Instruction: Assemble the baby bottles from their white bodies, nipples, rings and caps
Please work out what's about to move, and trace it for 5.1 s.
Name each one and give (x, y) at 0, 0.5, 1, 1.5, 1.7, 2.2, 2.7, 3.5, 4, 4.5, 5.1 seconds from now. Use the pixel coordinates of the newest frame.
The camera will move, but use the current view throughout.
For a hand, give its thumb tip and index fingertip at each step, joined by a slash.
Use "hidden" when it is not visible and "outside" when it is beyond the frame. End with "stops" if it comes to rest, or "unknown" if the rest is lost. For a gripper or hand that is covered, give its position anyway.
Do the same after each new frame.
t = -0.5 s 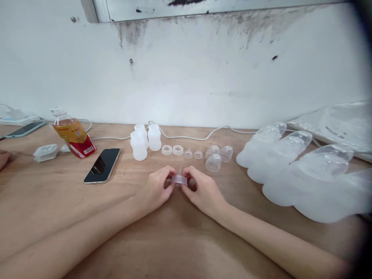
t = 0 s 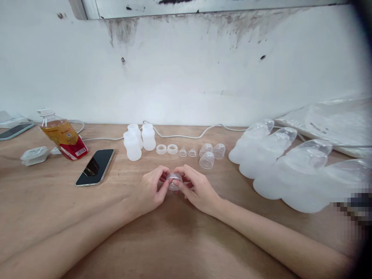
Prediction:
left hand: (170, 180)/(171, 179) (173, 178)/(171, 180) (172, 179)/(171, 182) (166, 182)/(166, 182) (166, 184)/(166, 183) (164, 182)/(168, 183) (174, 180)/(170, 178) (169, 182)/(167, 181) (167, 180)/(166, 182) (163, 174)/(162, 149) (138, 149)/(126, 142)
right hand: (175, 181)/(172, 177) (178, 178)/(173, 178) (178, 178)/(172, 179) (184, 184)/(178, 179) (182, 184)/(178, 182) (183, 183)/(179, 181) (181, 177)/(176, 176) (181, 182)/(175, 177) (177, 184)/(174, 177) (173, 180)/(171, 168) (176, 184)/(174, 165)

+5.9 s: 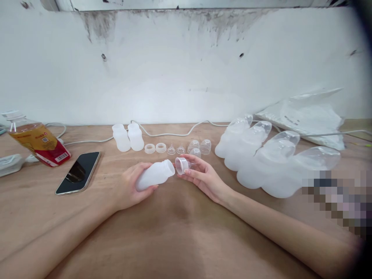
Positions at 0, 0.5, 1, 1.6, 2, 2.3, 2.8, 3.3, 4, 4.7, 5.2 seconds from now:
clear nipple fitted in screw ring: (182, 165) (180, 170) (179, 181) (181, 175) (182, 175) (183, 174) (180, 178) (180, 176) (159, 149) (160, 148) (168, 162)
white bottle body: (155, 175) (157, 177) (150, 189) (157, 176) (157, 175) (159, 175) (156, 179) (157, 178) (149, 168) (150, 168) (148, 173)
clear dome cap: (195, 153) (195, 153) (195, 153) (195, 153) (195, 153) (195, 153) (195, 153) (195, 153) (187, 163) (187, 159) (186, 158)
left hand: (155, 184)/(154, 168) (156, 187)/(157, 169) (156, 174)/(164, 189) (151, 171)/(155, 161) (153, 184)/(154, 159) (154, 176)/(155, 165) (154, 177)/(158, 173) (154, 187)/(157, 173) (149, 175)/(152, 161) (151, 174)/(154, 160) (150, 179)/(153, 162)
right hand: (185, 170)/(181, 157) (181, 181)/(177, 163) (179, 194)/(174, 172) (179, 185)/(175, 167) (179, 186)/(176, 167) (179, 185)/(176, 166) (178, 191)/(174, 169) (177, 188)/(174, 167) (188, 164)/(187, 153) (194, 154)/(187, 154) (193, 159)/(188, 149)

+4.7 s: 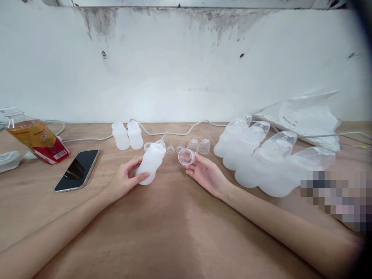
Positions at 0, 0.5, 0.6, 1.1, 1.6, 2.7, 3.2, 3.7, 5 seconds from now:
clear nipple fitted in screw ring: (160, 146) (168, 160) (169, 162) (173, 169) (173, 170) (225, 138) (221, 136) stops
white bottle body: (149, 166) (148, 170) (149, 171) (153, 178) (154, 179) (219, 152) (215, 150) stops
clear dome cap: (186, 157) (185, 156) (184, 160) (181, 166) (182, 168) (227, 131) (224, 129) stops
left hand: (151, 172)/(154, 158) (149, 177)/(153, 160) (149, 178)/(154, 161) (153, 186)/(159, 166) (155, 186)/(160, 167) (205, 149)/(212, 140) (195, 148)/(207, 140) (197, 151)/(206, 138) (151, 211)/(164, 190)
right hand: (194, 153)/(186, 153) (192, 157)/(187, 147) (188, 163)/(185, 150) (182, 173)/(178, 158) (181, 176)/(177, 160) (222, 134)/(226, 135) (221, 133)/(223, 132) (219, 131)/(221, 124) (165, 204)/(164, 175)

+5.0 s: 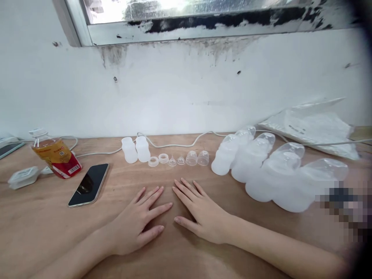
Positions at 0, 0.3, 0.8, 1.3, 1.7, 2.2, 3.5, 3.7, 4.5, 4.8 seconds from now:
translucent white screw ring: (163, 158) (163, 158) (164, 159) (164, 159) (166, 184) (171, 187) (173, 186) (173, 188) (175, 200) (175, 201)
clear silicone nipple: (172, 162) (172, 162) (172, 162) (179, 172) (182, 190) (189, 182) (175, 189) (173, 185) (174, 195) (175, 197)
left hand: (162, 226)/(173, 203) (163, 229)/(174, 206) (168, 159)/(168, 148) (167, 164)/(169, 153) (167, 188)/(167, 173) (171, 194)/(172, 178) (171, 191)/(174, 180) (169, 189)/(172, 188) (167, 200)/(170, 199) (168, 201)/(171, 200)
right hand: (176, 219)/(172, 188) (176, 219)/(171, 190) (176, 156)/(178, 147) (180, 170)/(177, 170) (183, 188)/(178, 187) (184, 184)/(182, 177) (180, 190)/(172, 176) (180, 192)/(174, 187) (183, 202)/(178, 197) (182, 203)/(178, 200)

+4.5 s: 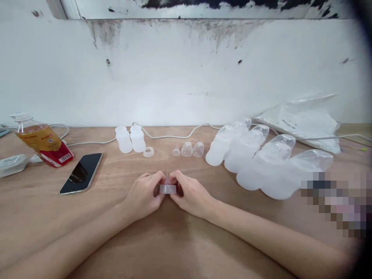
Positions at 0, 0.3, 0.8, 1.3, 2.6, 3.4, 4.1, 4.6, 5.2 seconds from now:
translucent white screw ring: (168, 189) (169, 190) (170, 184) (171, 184) (167, 182) (167, 184) (166, 185) (165, 181) (175, 163)
clear silicone nipple: (167, 184) (168, 185) (170, 181) (171, 183) (167, 177) (167, 178) (169, 179) (169, 177) (181, 162)
white bottle body: (138, 139) (138, 139) (138, 139) (138, 139) (138, 139) (138, 139) (138, 139) (138, 139) (155, 168)
left hand: (160, 189)/(163, 188) (161, 190)/(164, 189) (168, 182)/(167, 183) (169, 178)/(166, 183) (168, 186)/(162, 181) (160, 184)/(163, 183) (161, 182)/(168, 179) (142, 138)/(139, 120) (161, 172)/(155, 152)
right hand: (176, 191)/(171, 186) (175, 191)/(172, 188) (172, 185)/(169, 180) (171, 179)/(169, 180) (171, 189)/(171, 182) (172, 188)/(173, 185) (165, 183)/(167, 176) (167, 180)/(165, 173) (178, 166)/(178, 156)

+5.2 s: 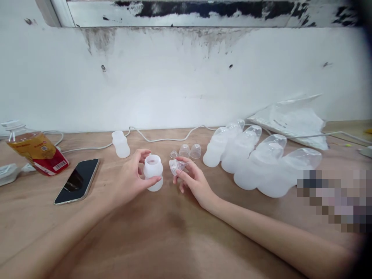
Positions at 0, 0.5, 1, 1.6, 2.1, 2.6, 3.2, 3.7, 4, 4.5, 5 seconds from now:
translucent white screw ring: (174, 167) (184, 165) (181, 169) (176, 189) (179, 178) (181, 176) (180, 175) (181, 175) (179, 175) (171, 169) (170, 168)
clear silicone nipple: (179, 166) (191, 164) (188, 168) (184, 189) (186, 178) (188, 176) (188, 176) (188, 174) (187, 175) (177, 167) (176, 165)
white bottle body: (153, 173) (151, 170) (155, 177) (150, 194) (156, 182) (158, 179) (157, 178) (159, 177) (158, 178) (154, 174) (154, 174)
left hand: (160, 177)/(153, 157) (154, 179)/(152, 165) (155, 183)/(156, 170) (155, 190)/(158, 198) (153, 177)/(155, 161) (159, 190)/(158, 170) (152, 178)/(149, 152) (151, 187)/(160, 172) (147, 184)/(163, 179) (150, 183)/(153, 162) (152, 184)/(154, 163)
right hand: (176, 170)/(176, 160) (186, 166)/(185, 159) (184, 172)/(182, 161) (177, 202)/(172, 180) (178, 188)/(174, 172) (178, 185)/(175, 169) (178, 184)/(175, 168) (179, 183)/(176, 169) (177, 185)/(174, 169) (178, 152)/(181, 140) (189, 155)/(184, 142)

